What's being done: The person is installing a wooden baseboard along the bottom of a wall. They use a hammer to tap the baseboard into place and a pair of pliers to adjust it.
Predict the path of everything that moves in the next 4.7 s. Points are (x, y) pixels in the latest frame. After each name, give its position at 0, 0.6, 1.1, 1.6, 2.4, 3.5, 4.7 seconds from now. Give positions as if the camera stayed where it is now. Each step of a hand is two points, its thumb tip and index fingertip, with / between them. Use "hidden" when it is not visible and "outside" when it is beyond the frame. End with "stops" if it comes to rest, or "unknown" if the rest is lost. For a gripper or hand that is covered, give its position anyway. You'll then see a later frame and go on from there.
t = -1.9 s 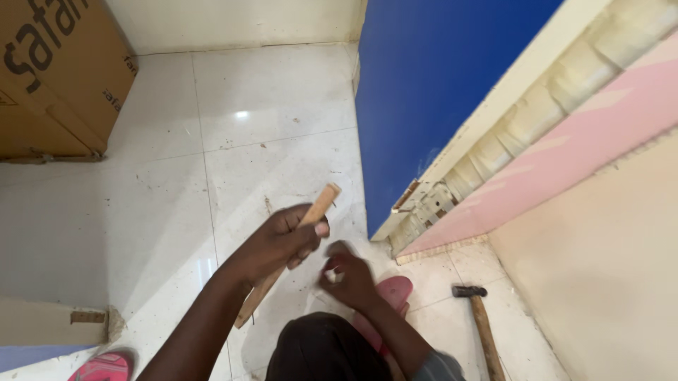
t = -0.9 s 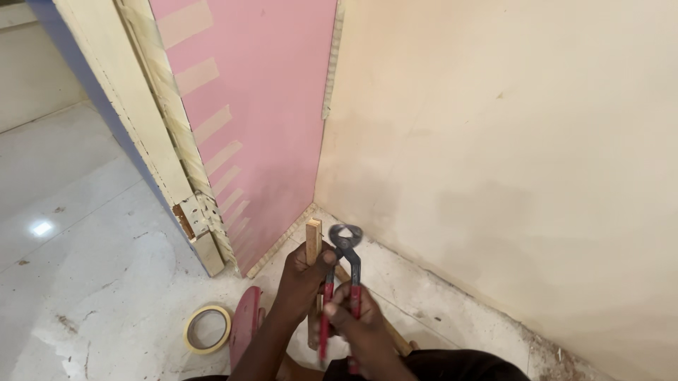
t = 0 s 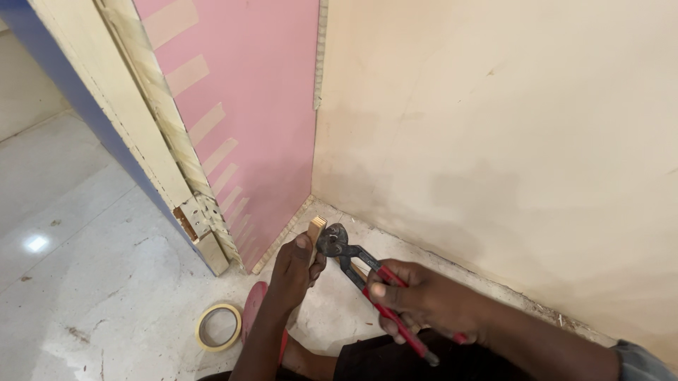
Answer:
wooden strip: (300, 271) (294, 266) (297, 255) (283, 247) (275, 265) stops
red-handled pincer pliers: (377, 282) (347, 296) (369, 268) (335, 293) (340, 289) (340, 289) (333, 280)
wooden-handled hammer: (361, 275) (361, 275) (361, 275) (361, 275) (357, 248) (368, 248) (377, 253)
left hand: (302, 232)/(320, 260) (293, 236)/(312, 257) (293, 220)/(315, 230) (322, 239)/(323, 223) (308, 263)/(310, 253) (313, 253)/(312, 252) (307, 260)/(304, 252)
right hand: (370, 284)/(373, 296) (349, 318)/(348, 324) (367, 294)/(375, 299) (328, 306)/(338, 298) (370, 271)/(377, 265) (378, 263)/(384, 252) (351, 307)/(349, 281)

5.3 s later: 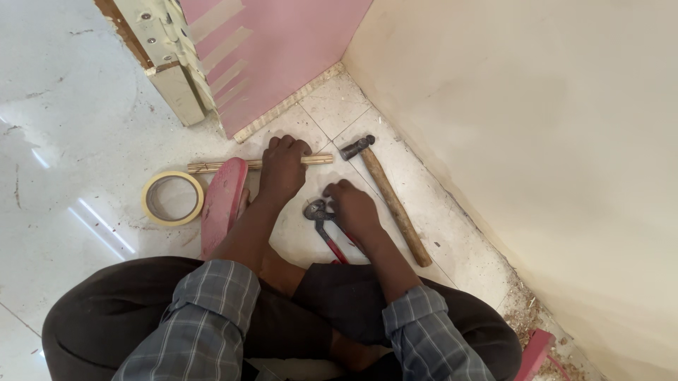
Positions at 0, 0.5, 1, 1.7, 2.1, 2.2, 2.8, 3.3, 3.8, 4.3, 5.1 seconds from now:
left hand: (303, 166)/(308, 153) (303, 163)/(310, 154) (308, 166)/(319, 155) (312, 167)/(326, 161) (310, 167)/(322, 161) (312, 168)/(322, 160) (314, 167)/(321, 152) (317, 165)/(320, 158) stops
right hand: (332, 203)/(328, 195) (321, 212)/(323, 205) (329, 210)/(327, 204) (337, 187)/(341, 182) (345, 168)/(345, 164) (345, 162)/(344, 158) (333, 158)/(332, 152) (331, 161)/(331, 159) (331, 162)/(331, 160) (331, 164)/(331, 160) (371, 185)/(384, 172)

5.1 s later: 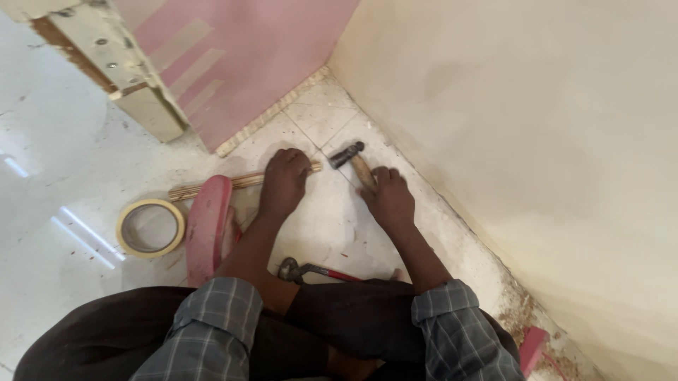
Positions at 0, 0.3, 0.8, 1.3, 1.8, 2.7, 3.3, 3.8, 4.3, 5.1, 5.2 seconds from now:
wooden-handled hammer: (381, 204) (380, 198) (374, 196) (370, 192) (373, 202) (360, 215) (357, 215) (362, 213) (358, 213) (349, 218) (351, 211)
left hand: (305, 170)/(306, 170) (303, 170)/(306, 168) (303, 164)/(301, 155) (309, 165)/(308, 163) (311, 166)/(308, 163) (307, 172)/(303, 150) (303, 171)/(301, 153) (304, 177)/(302, 152) (298, 176)/(292, 164) stops
right hand: (361, 192)/(374, 178) (368, 194)/(381, 190) (364, 192)/(374, 170) (361, 191)/(369, 170) (363, 196)/(365, 177) (350, 221)/(353, 180) (349, 218)/(350, 181) (355, 215)/(358, 177) (349, 217)/(352, 178) (336, 221)/(338, 182) (339, 218)/(342, 179)

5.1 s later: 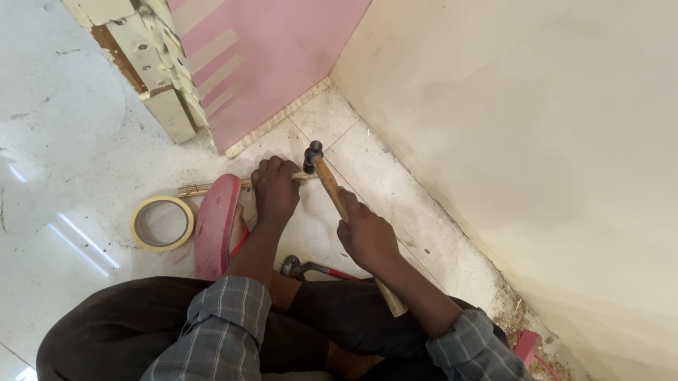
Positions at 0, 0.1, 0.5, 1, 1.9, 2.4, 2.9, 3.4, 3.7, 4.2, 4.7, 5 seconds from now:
wooden strip: (248, 184) (248, 181) (251, 180) (248, 180) (241, 174) (347, 68) (365, 33) (361, 33) (367, 27) (367, 24) (377, 11) (364, 22)
wooden-handled hammer: (351, 221) (352, 215) (357, 216) (353, 212) (369, 231) (355, 227) (360, 193) stops
left hand: (301, 179)/(298, 169) (301, 180)/(296, 168) (302, 179)/(296, 168) (301, 179)/(297, 169) (281, 170)/(280, 157) (368, 56)/(345, 42) (391, 16)/(364, 6) (389, 16)/(363, 6) (387, 12)/(366, 2) (387, 8)/outside stops
right hand: (340, 222)/(342, 185) (343, 219)/(346, 182) (347, 220)/(351, 182) (346, 220)/(349, 180) (368, 223)/(376, 206) (368, 215)/(379, 200) (349, 92)/(354, 94) (349, 77)/(348, 73) (349, 76)/(355, 57) (345, 76)/(353, 56) (348, 97)/(349, 86) (337, 88)/(343, 75)

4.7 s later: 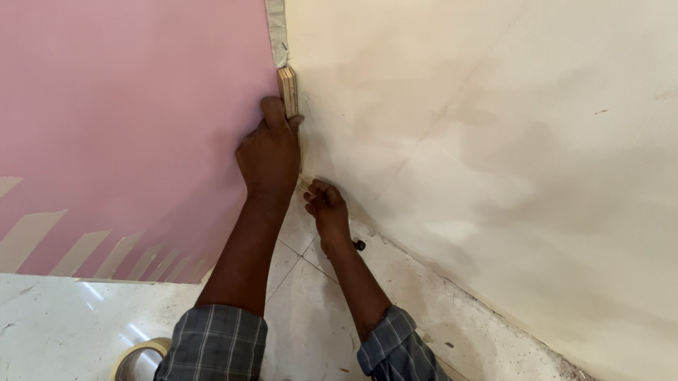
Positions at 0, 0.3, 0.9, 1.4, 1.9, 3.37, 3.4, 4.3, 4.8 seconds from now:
wooden strip: (293, 130) (296, 132) (296, 135) (289, 135) (262, 269) outside outside outside outside
left hand: (300, 116)/(277, 114) (300, 120)/(279, 118) (297, 126)/(279, 116) (296, 141)/(271, 117) (288, 244)/(284, 230) outside/(232, 376) outside/(237, 380) outside/(225, 347) outside/(220, 356)
right hand: (313, 196)/(313, 180) (295, 195)/(303, 174) (286, 197)/(299, 168) (300, 185)/(299, 172) (292, 283)/(300, 263) outside outside outside outside

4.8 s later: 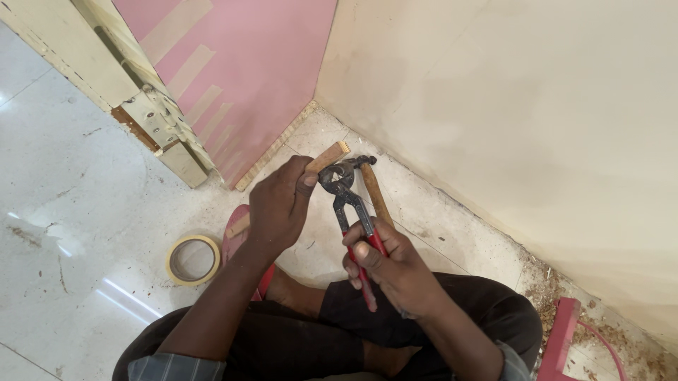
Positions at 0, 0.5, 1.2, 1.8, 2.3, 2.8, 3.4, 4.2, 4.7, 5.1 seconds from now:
wooden strip: (287, 188) (291, 189) (281, 173) (282, 189) (282, 189) (280, 187) (282, 183) (276, 181) (276, 174) (275, 176)
red-handled pincer pliers: (357, 225) (344, 220) (363, 222) (367, 223) (370, 221) (367, 228) (346, 221) stops
left hand: (313, 170)/(311, 165) (294, 157)/(309, 153) (320, 155)/(320, 149) (330, 186)/(343, 178) (338, 195)/(345, 190) (328, 175)/(332, 171) (330, 170)/(332, 167) (323, 169)/(326, 164) (328, 161)/(327, 157) (325, 158)/(328, 154)
right hand: (363, 242)/(349, 245) (327, 244)/(333, 234) (350, 234)/(354, 236) (359, 219)/(365, 230) (369, 214)/(370, 226) (357, 226)/(354, 223) (360, 225)/(366, 208) (387, 218)/(393, 210) (384, 217)/(390, 203) (383, 218)/(389, 204)

